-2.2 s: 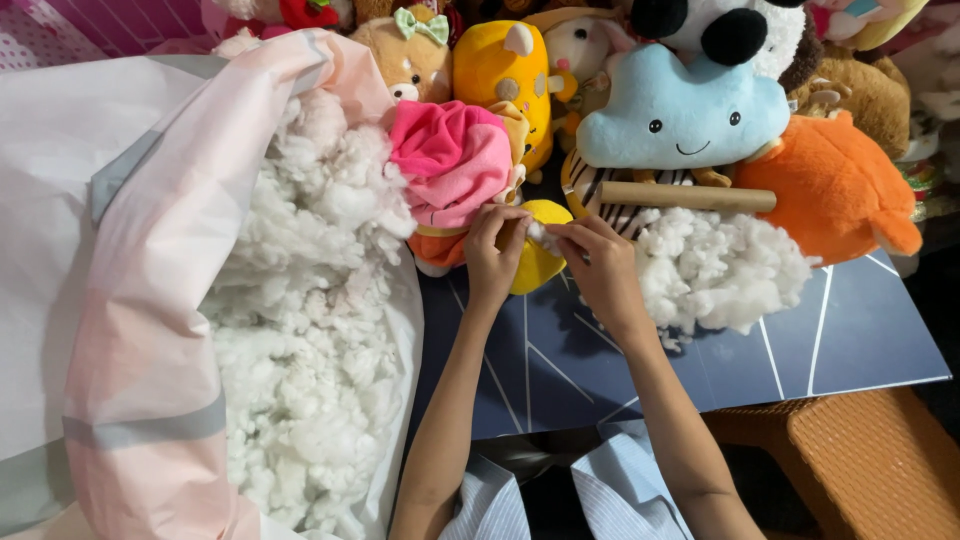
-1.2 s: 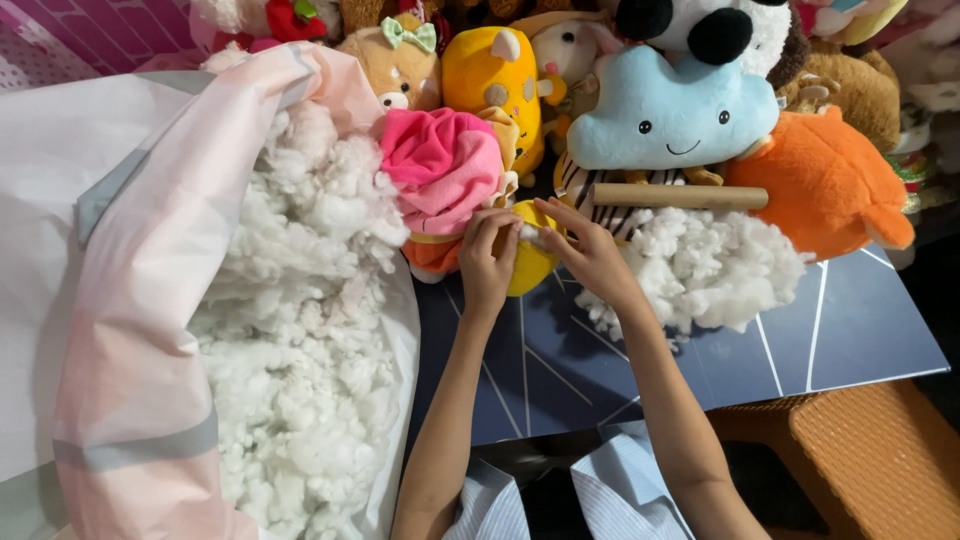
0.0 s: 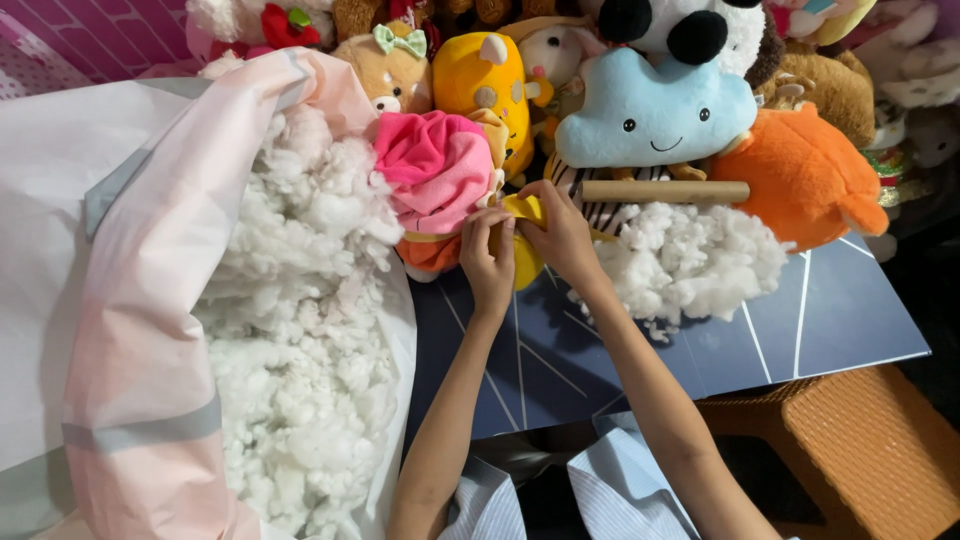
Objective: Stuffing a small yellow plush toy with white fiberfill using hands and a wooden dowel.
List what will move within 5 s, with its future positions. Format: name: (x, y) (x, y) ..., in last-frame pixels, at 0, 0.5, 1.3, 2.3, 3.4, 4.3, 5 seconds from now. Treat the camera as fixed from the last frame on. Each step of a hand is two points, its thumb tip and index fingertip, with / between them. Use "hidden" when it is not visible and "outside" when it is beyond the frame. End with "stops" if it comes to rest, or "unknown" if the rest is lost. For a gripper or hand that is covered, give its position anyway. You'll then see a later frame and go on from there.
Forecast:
small tuft of white fiberfill: hidden hidden hidden (656, 218) (528, 240) hidden (518, 227)
left hand: (507, 216)/(510, 217) (504, 226)/(515, 193) (519, 224)/(519, 199) (528, 227)/(524, 207) (513, 217)/(506, 225) (513, 216)/(515, 227) (512, 215)/(516, 211)
right hand: (521, 218)/(523, 194) (530, 212)/(531, 192) (677, 211)/(671, 174) (651, 223)/(644, 206) (536, 258)/(523, 242) (530, 219)/(538, 209) (540, 230)/(527, 224)

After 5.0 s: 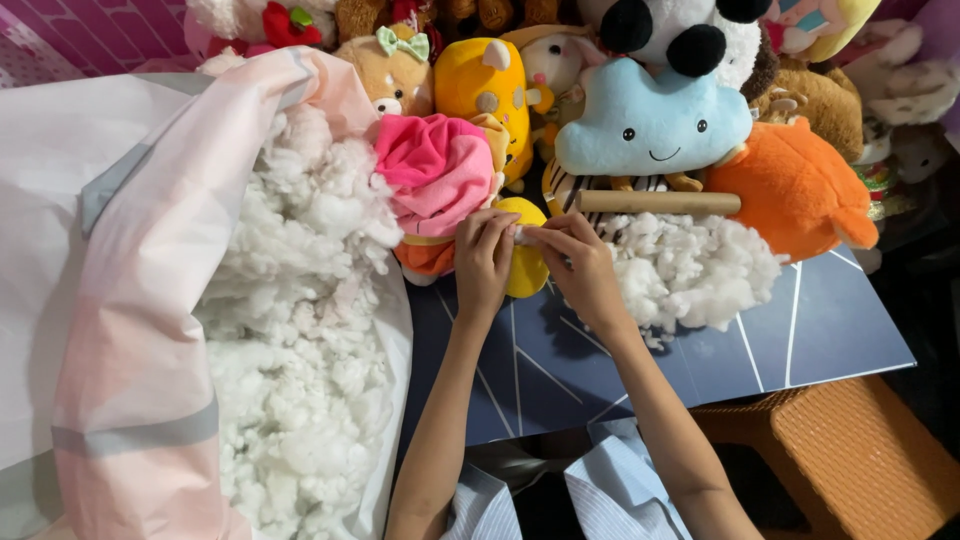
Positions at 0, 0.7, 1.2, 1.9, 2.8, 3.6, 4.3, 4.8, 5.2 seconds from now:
left hand: (513, 222)/(518, 218) (510, 233)/(520, 217) (514, 230)/(520, 215) (521, 224)/(523, 223) (513, 223)/(519, 219) (492, 240)/(511, 227) (509, 231)/(513, 201) (523, 231)/(527, 205) (513, 240)/(524, 200)
right hand: (541, 238)/(528, 231) (526, 235)/(519, 202) (535, 229)/(526, 204) (539, 231)/(540, 208) (525, 229)/(534, 208) (521, 235)/(523, 212) (538, 223)/(547, 218) (555, 222)/(555, 218) (555, 223)/(553, 219)

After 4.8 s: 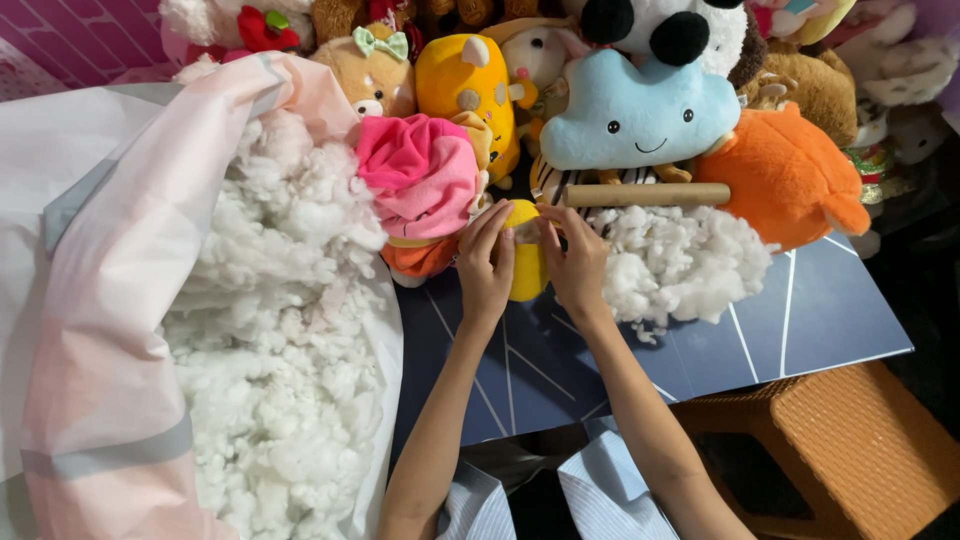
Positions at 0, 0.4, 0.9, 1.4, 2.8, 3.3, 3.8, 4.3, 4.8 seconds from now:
small pile of white fiberfill: (675, 264) (675, 264) (675, 264) (675, 264) (644, 261) (645, 257) (649, 256) (642, 252) (639, 253)
left hand: (508, 228)/(512, 202) (498, 237)/(508, 197) (502, 235)/(506, 196) (515, 235)/(511, 196) (548, 249)/(523, 200) stops
right hand: (540, 218)/(540, 214) (540, 219)/(538, 215) (546, 227)/(528, 208) (570, 218)/(553, 192) (699, 223)/(688, 207) (679, 204)/(681, 167) (627, 254)/(654, 207) (701, 219)/(717, 187) (711, 220)/(710, 214)

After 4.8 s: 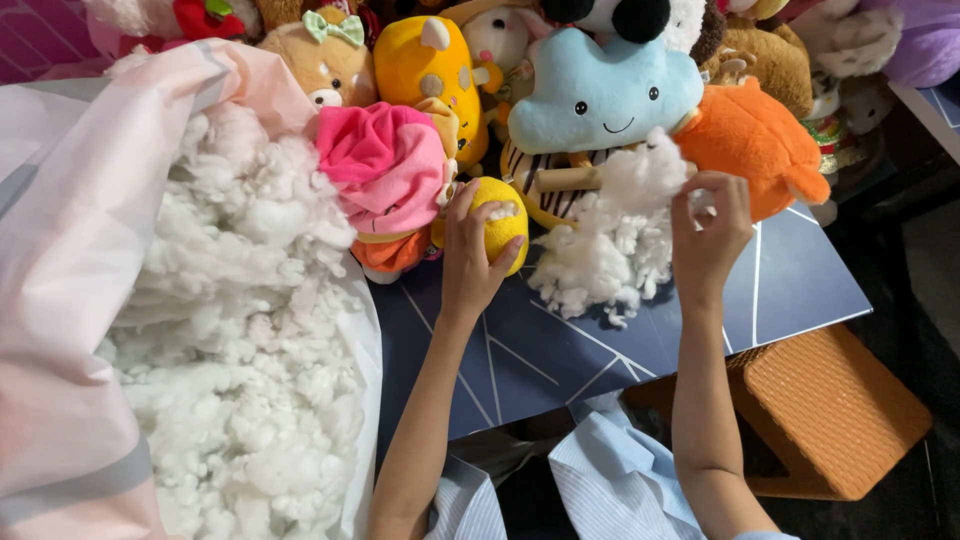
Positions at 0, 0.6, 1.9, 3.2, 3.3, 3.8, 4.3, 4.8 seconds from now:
small pile of white fiberfill: (615, 233) (624, 234) (624, 243) (627, 244) (627, 245) (625, 236) (629, 248) (627, 248)
left hand: (524, 234)/(500, 200) (524, 234)/(499, 200) (510, 233)/(500, 196) stops
right hand: (684, 195)/(682, 189) (660, 236)/(628, 193) (653, 213)/(651, 174) (660, 208)/(670, 169) (642, 220)/(664, 176) (646, 195)/(665, 193) (643, 241)/(597, 211) (623, 258)/(601, 221)

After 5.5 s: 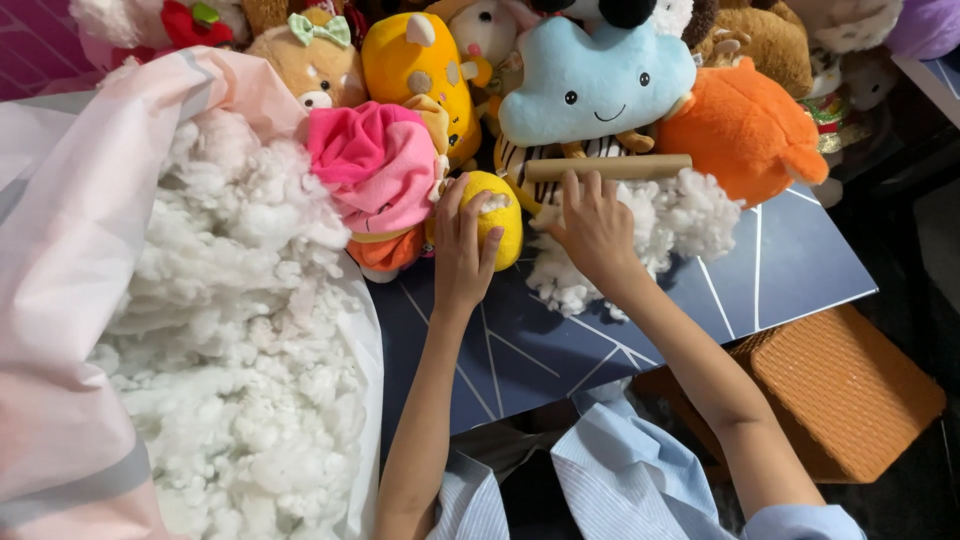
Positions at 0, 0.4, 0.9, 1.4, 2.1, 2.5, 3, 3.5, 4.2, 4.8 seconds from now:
small pile of white fiberfill: (636, 237) (624, 238) (621, 235) (617, 241) (609, 230) stops
clump of white fiberfill: hidden (600, 175) (615, 160) (594, 163) (622, 133) (568, 156) (481, 235) (479, 212) stops
left hand: (499, 225)/(489, 189) (501, 225)/(491, 189) (500, 224)/(490, 190) (499, 224)/(489, 190) (480, 219)/(479, 201) (479, 215)/(469, 196) (459, 207)/(457, 210) (458, 207)/(461, 213) (472, 215)/(464, 209) (475, 209)/(473, 206)
right hand: (547, 226)/(573, 177) (608, 181)/(600, 158) (620, 163)/(611, 153) (614, 162)/(611, 164) (629, 123)/(611, 120) (575, 156)/(572, 128) (500, 226)/(474, 223) (511, 218)/(485, 186) (490, 223)/(468, 174) (489, 220)/(478, 214)

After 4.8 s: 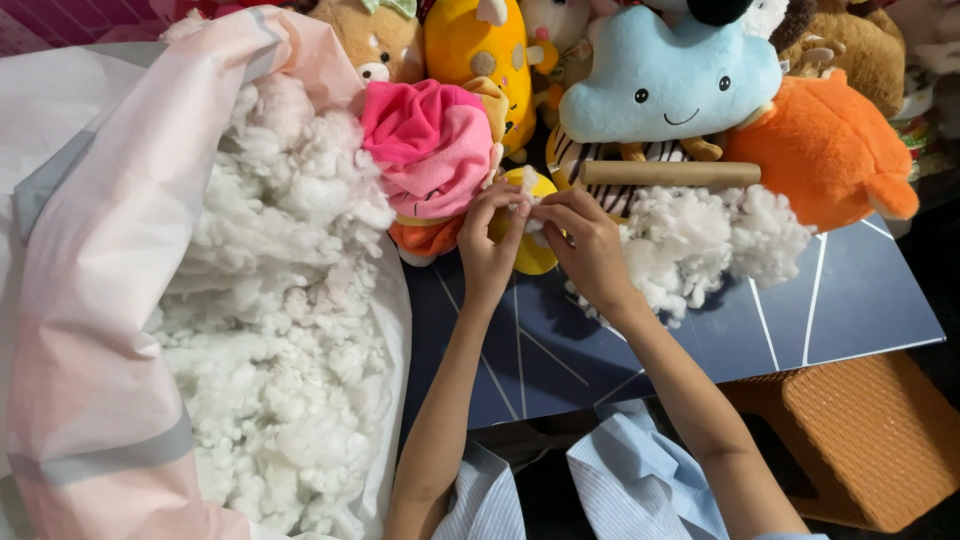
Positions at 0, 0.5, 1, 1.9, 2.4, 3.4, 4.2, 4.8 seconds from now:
clump of white fiberfill: (533, 202) (534, 214) (521, 209) (520, 211) (515, 213) (515, 204) (509, 207) (521, 207)
left hand: (527, 203)/(525, 199) (512, 208)/(496, 181) (501, 212)/(490, 189) (495, 216)/(494, 182) (495, 223)/(500, 182) (504, 206)/(481, 154) (508, 204)/(480, 149) (512, 209)/(495, 147)
right hand: (540, 216)/(529, 208) (548, 208)/(555, 192) (527, 203)/(532, 171) (532, 214)/(530, 182) (548, 217)/(529, 210) (541, 201)/(529, 178) (523, 204)/(530, 172) (540, 200)/(536, 175)

